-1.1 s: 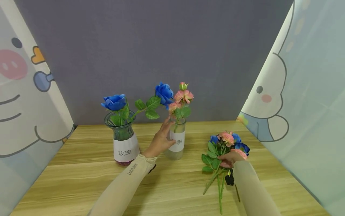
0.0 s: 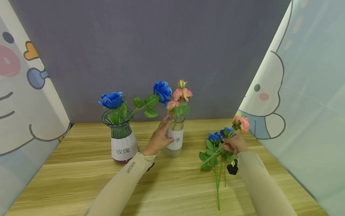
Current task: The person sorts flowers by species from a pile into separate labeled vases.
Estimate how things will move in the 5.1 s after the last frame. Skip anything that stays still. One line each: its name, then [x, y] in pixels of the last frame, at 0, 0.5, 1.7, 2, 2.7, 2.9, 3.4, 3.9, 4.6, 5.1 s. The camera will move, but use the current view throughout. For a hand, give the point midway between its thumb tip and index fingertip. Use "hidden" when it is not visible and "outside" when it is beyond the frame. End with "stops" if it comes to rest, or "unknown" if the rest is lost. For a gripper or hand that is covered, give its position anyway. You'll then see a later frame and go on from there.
pink rose spray: [227, 139] [230, 129] [246, 127] [247, 130] [247, 112] [244, 106] [232, 94] [221, 90] [200, 97] [192, 104]
right hand: [226, 141] [227, 135] [239, 128] [241, 127] [241, 109] [237, 103] [222, 93] [207, 95] [190, 107] [184, 114]

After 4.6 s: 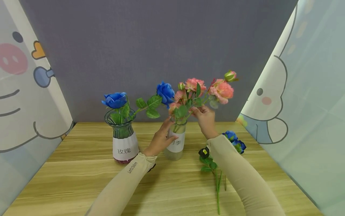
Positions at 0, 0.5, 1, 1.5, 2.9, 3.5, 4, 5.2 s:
pink rose spray: [202, 100] [194, 106] [196, 109] [195, 109] [194, 111] [192, 114] stops
left hand: [175, 129] [176, 129] [176, 129] [176, 130] [180, 130] [180, 130] [171, 129] [107, 124]
right hand: [192, 109] [186, 116] [192, 120] [192, 115] [191, 117] [200, 124] [222, 137] [217, 152]

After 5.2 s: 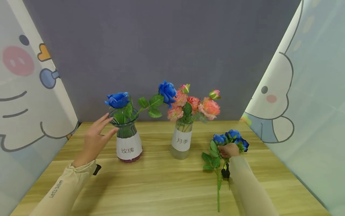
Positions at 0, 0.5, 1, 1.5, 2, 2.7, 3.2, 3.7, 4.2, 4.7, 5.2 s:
bright blue leafy rose: [217, 163] [213, 163] [215, 157] [221, 148] [223, 139] [210, 139] [199, 132] [193, 119] [181, 102] [173, 87] [157, 91]
left hand: [111, 124] [113, 127] [115, 127] [115, 130] stops
right hand: [221, 151] [217, 151] [223, 142] [239, 136] [247, 135] [232, 138] [222, 131] [219, 116] [205, 97] [200, 76] [175, 81]

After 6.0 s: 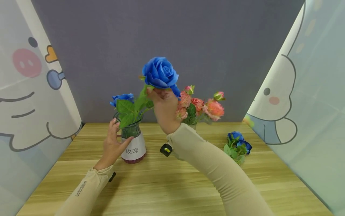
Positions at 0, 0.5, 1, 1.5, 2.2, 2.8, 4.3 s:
bright blue leafy rose: [143, 98] [140, 104] [141, 109] [138, 111] [132, 117] stops
right hand: [146, 87] [142, 93] [142, 100] [138, 106] [131, 115] [136, 120] [187, 152]

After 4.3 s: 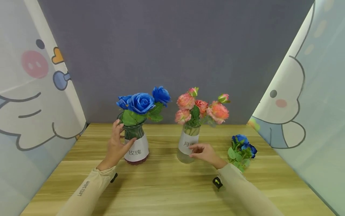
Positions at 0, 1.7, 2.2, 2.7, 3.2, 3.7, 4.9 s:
dark blue thin-stemmed rose: [241, 161] hidden hidden hidden [248, 142] [242, 142] [211, 139]

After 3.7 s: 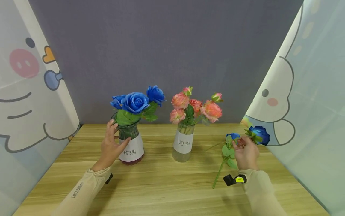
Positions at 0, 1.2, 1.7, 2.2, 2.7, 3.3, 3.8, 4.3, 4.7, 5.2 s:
dark blue thin-stemmed rose: [234, 140] [204, 137] [187, 136] [176, 133] [171, 130] [169, 113] [164, 101] [151, 103] [145, 110] [138, 114]
right hand: [247, 138] [215, 135] [200, 133] [189, 131] [184, 128] [184, 109] [172, 95] [154, 95] [143, 104] [138, 115]

